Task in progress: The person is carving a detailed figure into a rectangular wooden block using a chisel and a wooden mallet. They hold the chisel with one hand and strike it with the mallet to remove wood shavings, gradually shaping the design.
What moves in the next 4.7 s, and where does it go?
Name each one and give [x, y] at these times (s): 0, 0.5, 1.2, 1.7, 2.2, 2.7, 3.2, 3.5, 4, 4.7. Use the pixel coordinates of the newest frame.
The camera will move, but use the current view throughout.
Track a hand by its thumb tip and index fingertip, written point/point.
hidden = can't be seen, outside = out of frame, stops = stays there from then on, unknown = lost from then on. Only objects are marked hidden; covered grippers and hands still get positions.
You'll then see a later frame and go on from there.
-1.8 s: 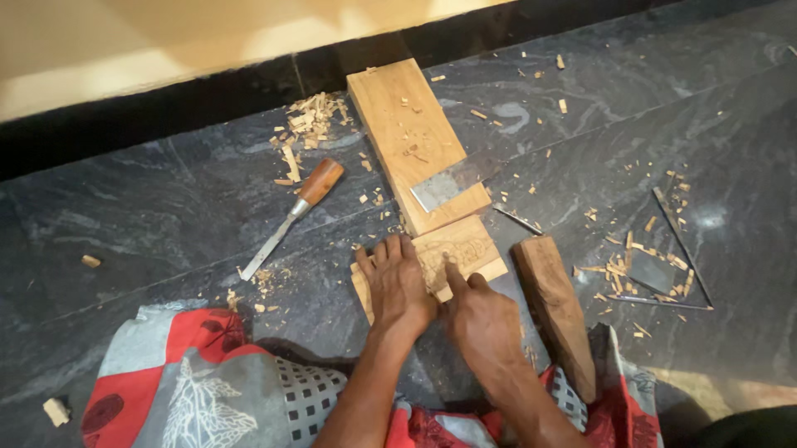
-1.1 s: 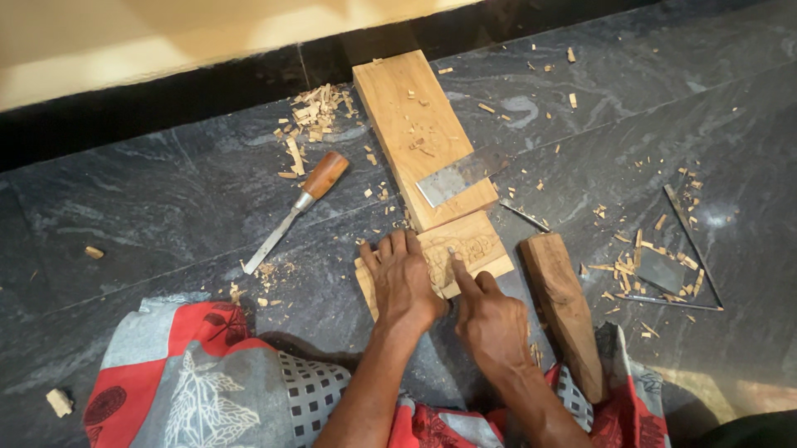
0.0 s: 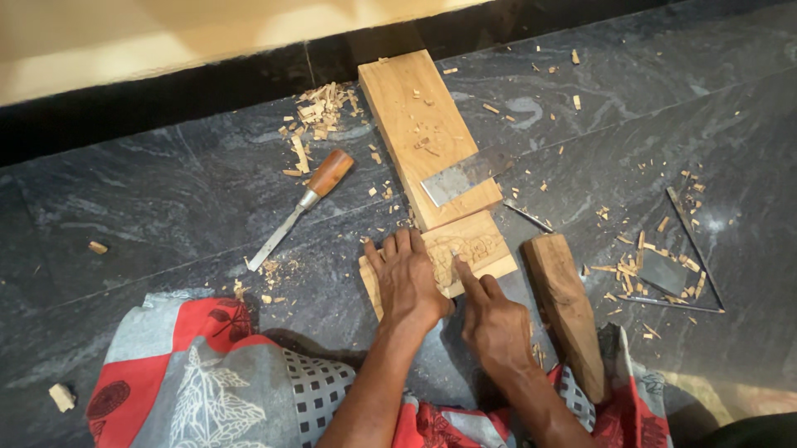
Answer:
thin metal carving chisel: [456, 255] [454, 254] [461, 259] [457, 255] [456, 254] [456, 252] [453, 249] [461, 254] [474, 263] [461, 254]
left hand: [445, 304]/[412, 235] [435, 293]/[412, 232] [443, 295]/[414, 236] [439, 290]/[415, 235] [438, 291]/[414, 233] [430, 273]/[419, 236] [425, 268]/[419, 239] [432, 268]/[421, 238] [450, 303]/[415, 237] [447, 299]/[415, 235]
right hand: [472, 299]/[462, 261] [471, 292]/[459, 254] [472, 305]/[466, 262] [463, 297]/[461, 257] [467, 293]/[461, 255] [456, 288]/[462, 262] [461, 286]/[464, 257] [450, 278]/[458, 278] [487, 303]/[479, 266] [478, 295]/[469, 260]

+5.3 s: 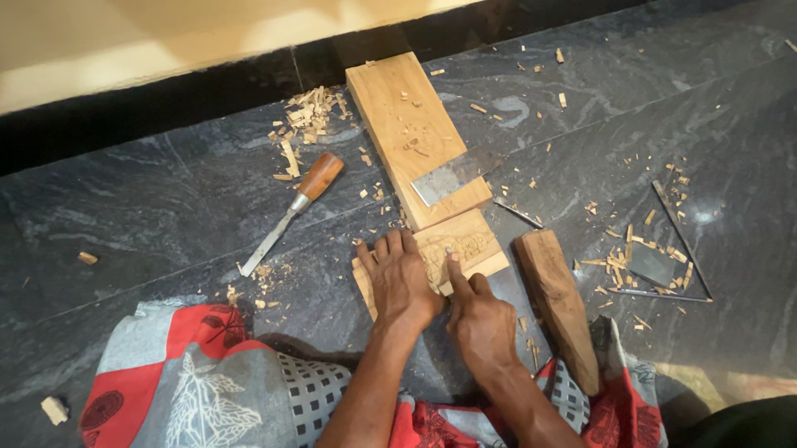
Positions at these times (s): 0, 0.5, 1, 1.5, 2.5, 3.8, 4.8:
left hand: [439, 297]/[402, 235] [436, 289]/[402, 236] [434, 295]/[400, 232] [434, 292]/[403, 235] [436, 295]/[403, 238] [433, 294]/[403, 236] [447, 291]/[421, 249]

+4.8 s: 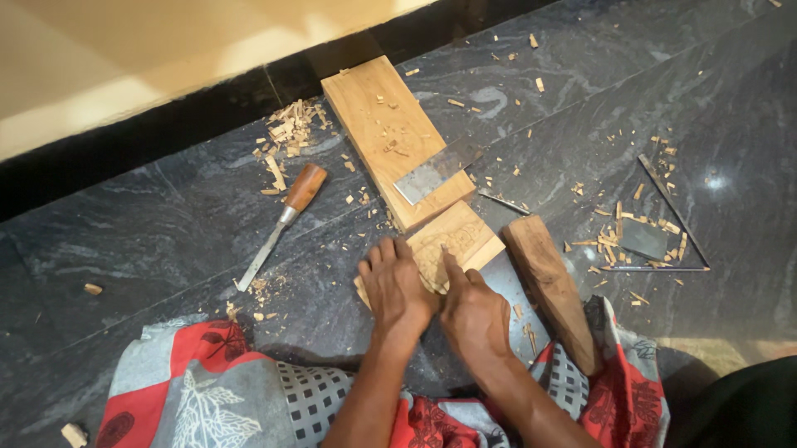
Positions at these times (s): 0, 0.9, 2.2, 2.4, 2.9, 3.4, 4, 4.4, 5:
small carved wooden block: [431, 258] [468, 279] stops
thin metal carving chisel: [443, 249] [469, 255] [465, 251] [465, 252] stops
left hand: [436, 283]/[405, 245] [463, 320]/[413, 255] [450, 307]/[414, 258] [458, 324]/[413, 257] [465, 331]/[414, 257] [455, 328]/[415, 260] [464, 331]/[413, 257] [471, 332]/[414, 255] [457, 324]/[414, 256]
right hand: [454, 295]/[452, 255] [486, 291]/[476, 258] [467, 295]/[468, 255] [476, 289]/[469, 255] [486, 296]/[474, 259] [479, 299]/[474, 256] [484, 303]/[477, 258] [484, 302]/[475, 257] [487, 297]/[476, 256]

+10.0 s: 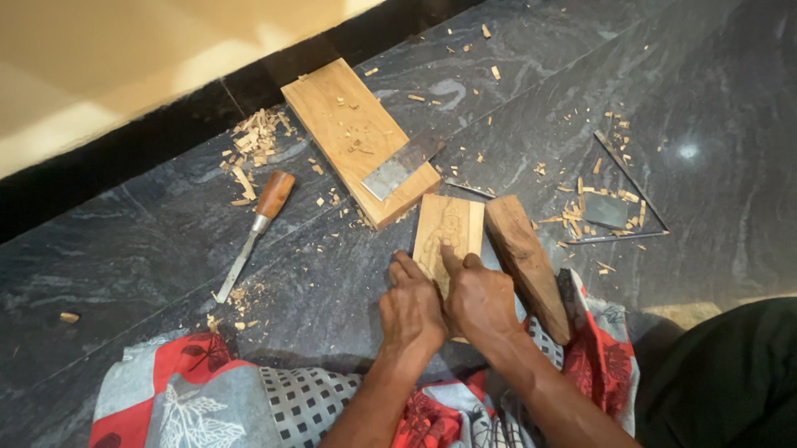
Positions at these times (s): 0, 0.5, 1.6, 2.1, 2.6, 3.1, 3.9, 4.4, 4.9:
small carved wooden block: [445, 265] [435, 272] [414, 245] [408, 246] stops
thin metal carving chisel: [442, 243] [496, 234] [438, 232] [437, 234] [431, 229] [432, 227] [430, 227] [428, 223] [427, 173]
left hand: [435, 310]/[394, 253] [454, 344]/[378, 253] [415, 306]/[368, 244] [412, 306]/[369, 240] [412, 300]/[364, 230] [414, 294]/[360, 228] [413, 290]/[358, 224] [412, 291]/[367, 230] [412, 294]/[369, 234]
right hand: [457, 284]/[448, 244] [501, 242]/[493, 225] [460, 252]/[450, 234] [461, 250]/[444, 231] [455, 245]/[438, 224] [455, 242]/[440, 222] [454, 244]/[439, 224] [462, 239]/[444, 229] [449, 182]/[440, 173]

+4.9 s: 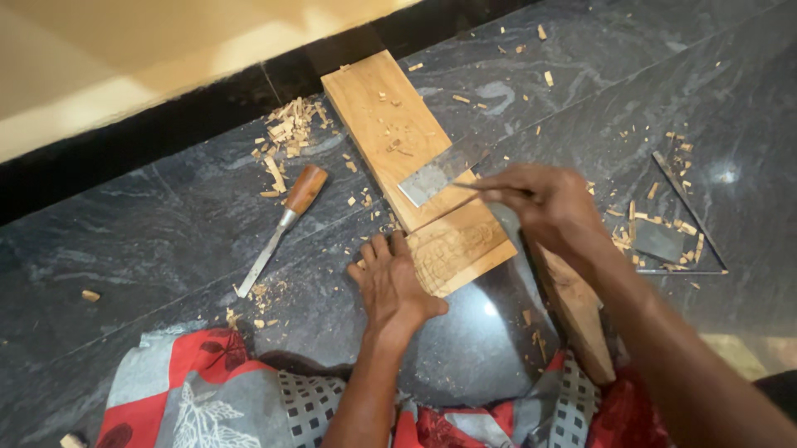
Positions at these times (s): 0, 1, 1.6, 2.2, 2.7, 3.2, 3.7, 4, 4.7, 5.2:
thin metal carving chisel: [471, 187] [486, 233] [465, 247] [463, 242] [465, 240] [462, 234] [455, 248] [477, 235] [462, 232] [458, 229]
right hand: [494, 199]/[485, 188] [508, 258]/[500, 240] [472, 266]/[466, 248] [469, 261]/[462, 242] [478, 254]/[469, 241] [483, 239]/[459, 232] [482, 245]/[462, 240] [502, 245]/[478, 228] [491, 234]/[467, 229] [479, 227]/[456, 227]

